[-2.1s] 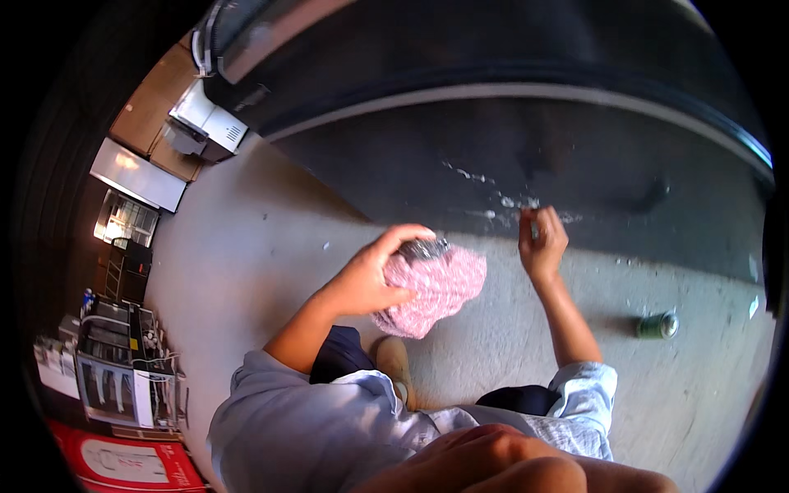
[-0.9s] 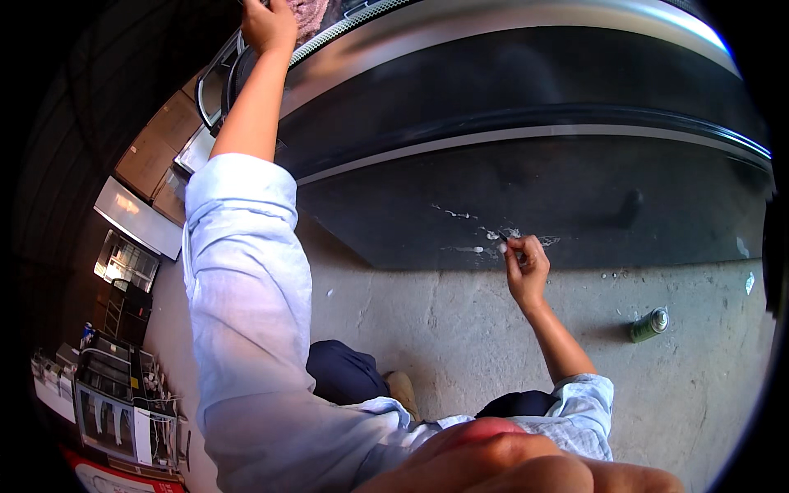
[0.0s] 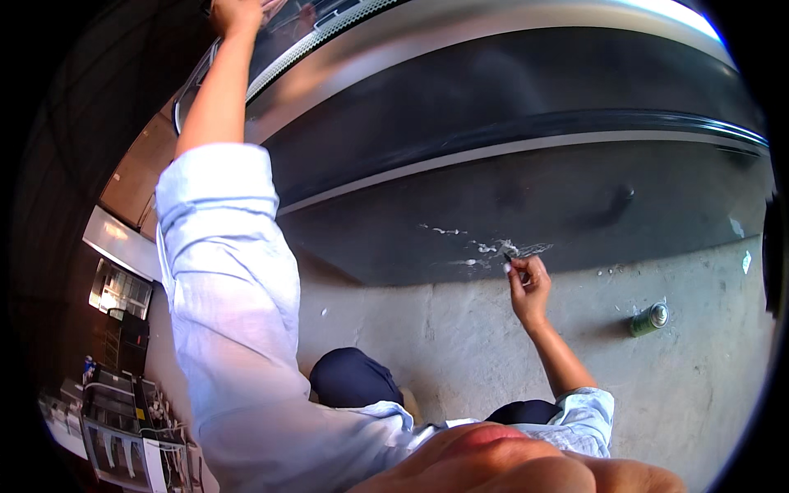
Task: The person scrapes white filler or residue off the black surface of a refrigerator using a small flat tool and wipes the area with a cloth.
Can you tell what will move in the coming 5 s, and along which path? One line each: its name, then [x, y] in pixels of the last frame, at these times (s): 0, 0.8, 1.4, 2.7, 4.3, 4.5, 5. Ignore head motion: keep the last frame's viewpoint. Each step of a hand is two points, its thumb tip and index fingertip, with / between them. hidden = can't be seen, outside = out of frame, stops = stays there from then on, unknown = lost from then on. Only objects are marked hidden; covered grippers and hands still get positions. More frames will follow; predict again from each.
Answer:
steel wool scrubber: hidden [189, 145] [465, 352] hidden [478, 365] stops
flat black scraper blade: [509, 260] [526, 263] [564, 280] [544, 245] [549, 243] [537, 247] [534, 244]
left hand: outside [197, 151]/[175, 151] [468, 347]/[465, 344] [531, 334]/[533, 328] [364, 366]/[366, 347] stops
right hand: [509, 265]/[514, 266] [529, 262]/[530, 264] [567, 277]/[571, 276] [548, 252]/[551, 251] [551, 249]/[554, 248] [537, 250]/[539, 249] [544, 244]/[546, 245]

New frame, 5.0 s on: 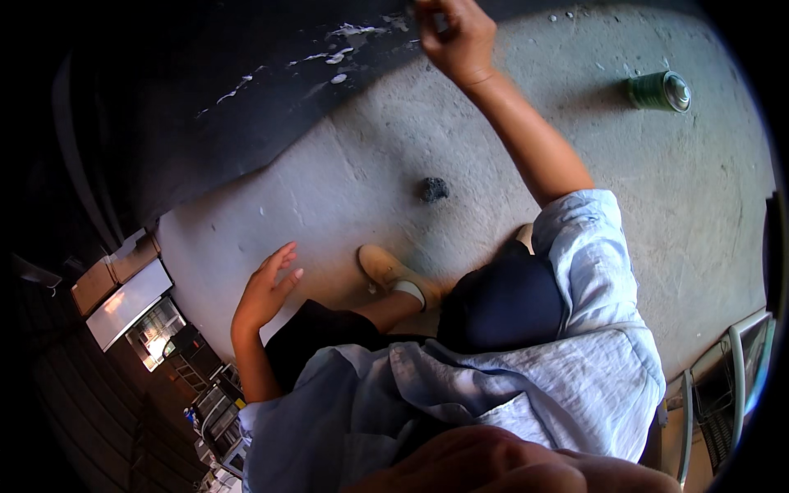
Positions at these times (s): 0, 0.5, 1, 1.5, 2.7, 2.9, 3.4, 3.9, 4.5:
flat black scraper blade: [414, 7] [387, 18] [420, 22] [450, 11] [337, 41] [375, 14] [357, 8] outside [369, 14]
left hand: [300, 274]/[292, 245] [304, 270]/[296, 241] [302, 270]/[295, 239] [300, 273]/[294, 244] [366, 256]/[368, 239] [388, 259]/[394, 245] [401, 255]/[420, 245] [429, 266]/[444, 263] [429, 261]/[443, 257]
right hand: [432, 1]/[436, 1] [394, 15]/[404, 17] [416, 22]/[416, 17] outside [353, 38]/[351, 38] [390, 5]/[393, 2] [373, 8]/[368, 6] outside [380, 20]/[372, 20]

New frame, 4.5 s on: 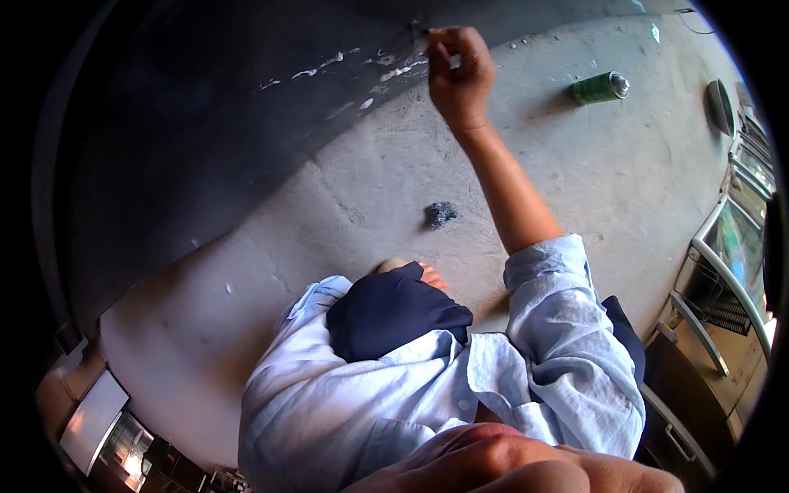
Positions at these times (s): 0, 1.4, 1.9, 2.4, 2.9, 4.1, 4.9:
flat black scraper blade: [427, 33] [275, 87] [448, 67] [442, 61] [432, 61] [424, 55] [386, 65]
right hand: [432, 41]/[432, 39] [294, 88]/[298, 88] [453, 63]/[459, 59] [445, 56]/[450, 53] [437, 58]/[439, 53] [432, 49]/[435, 47] [392, 59]/[395, 55]

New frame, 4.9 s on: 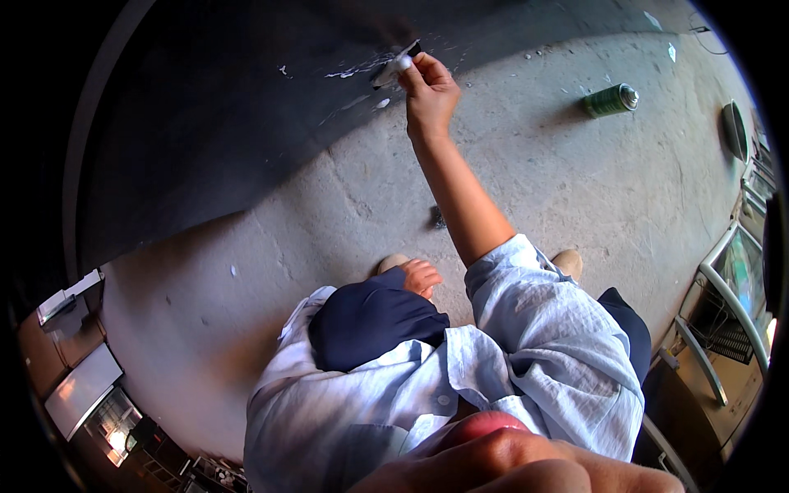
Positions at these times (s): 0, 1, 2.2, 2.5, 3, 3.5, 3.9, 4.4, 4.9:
flat black scraper blade: [396, 65] [290, 75] [583, 127] [551, 146] [506, 133] [482, 144] [470, 151] [452, 155] [436, 144]
left hand: [426, 288]/[437, 283] [432, 286]/[440, 279] [429, 285]/[438, 283] [435, 283]/[444, 281] [470, 170]/[471, 163] [466, 167]/[467, 169] [454, 172]/[455, 174] [429, 177]/[430, 177] [410, 164]/[406, 164]
right hand: [402, 60]/[405, 56] [296, 67]/[303, 64] [592, 121]/[593, 117] [557, 138]/[561, 136] [518, 129]/[515, 127] [494, 144]/[491, 139] [602, 121]/[594, 90] [623, 125]/[603, 115] [607, 99]/[633, 85]

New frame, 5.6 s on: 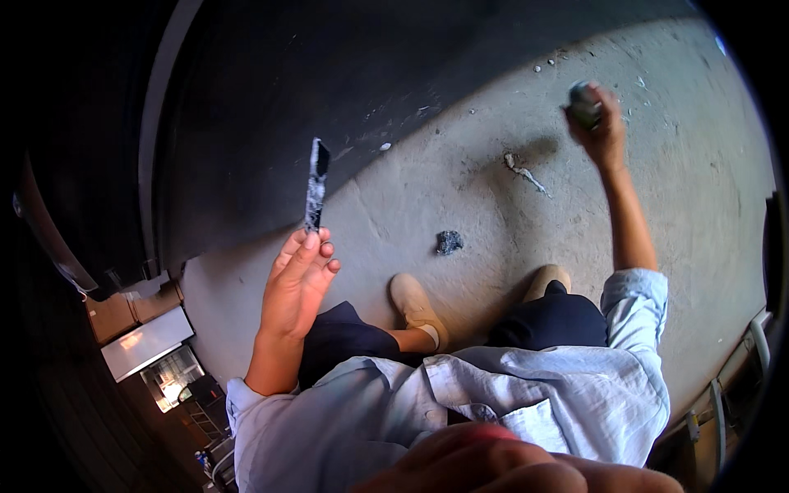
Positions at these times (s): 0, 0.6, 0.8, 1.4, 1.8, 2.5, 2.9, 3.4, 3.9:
flat black scraper blade: [317, 186] [304, 188] [292, 191] [305, 185] [302, 182] [284, 183] [289, 181] [302, 177] [354, 167]
green spray can: [584, 106] [518, 147] [518, 151] [531, 154] [486, 167] [448, 177] [479, 172] [562, 147] [590, 137]
left hand: [306, 237]/[313, 235] [302, 235]/[307, 232] [294, 240]/[299, 235] [303, 235]/[307, 231] [299, 233]/[305, 231] [289, 234]/[295, 230] [294, 232]/[298, 228] [302, 227]/[307, 223] [341, 211]/[349, 206]
right hand: [564, 110]/[588, 83] [506, 154]/[507, 122] [508, 158]/[509, 127] [520, 160]/[523, 130] [478, 179]/[466, 153] [444, 187]/[418, 174] [478, 183]/[460, 160] [546, 142]/[566, 117] [577, 128]/[621, 111]

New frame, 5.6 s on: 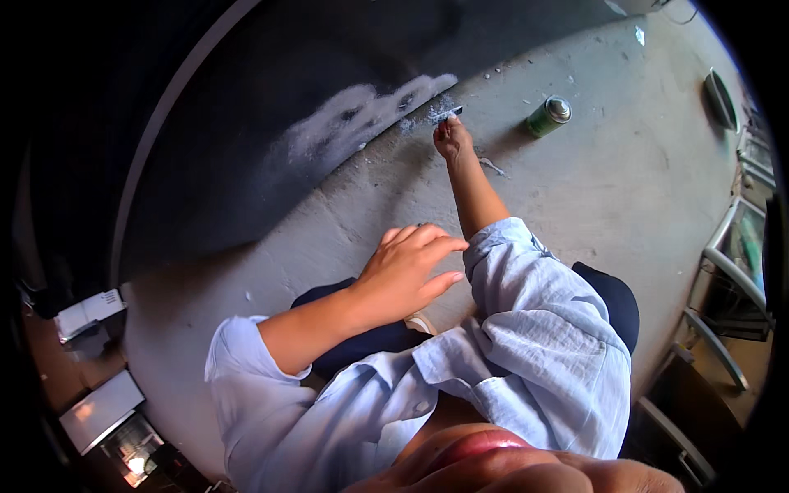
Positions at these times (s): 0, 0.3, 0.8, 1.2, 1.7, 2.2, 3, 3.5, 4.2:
flat black scraper blade: [448, 115] [440, 99] [450, 82] [446, 82] [433, 84] [438, 77] [445, 71] [428, 66] [427, 70]
left hand: [455, 275]/[463, 243] [481, 250]/[484, 221] [492, 223]/[499, 198] [483, 229]/[488, 203] [484, 243]/[491, 214] unknown
right hand: [449, 110]/[449, 110] [439, 96]/[442, 94] [448, 80]/[451, 79] [444, 81]/[448, 78] [434, 82]/[437, 79] [439, 75]/[440, 73] [439, 71]/[441, 69] [427, 66]/[430, 63] [429, 71]/[433, 68]

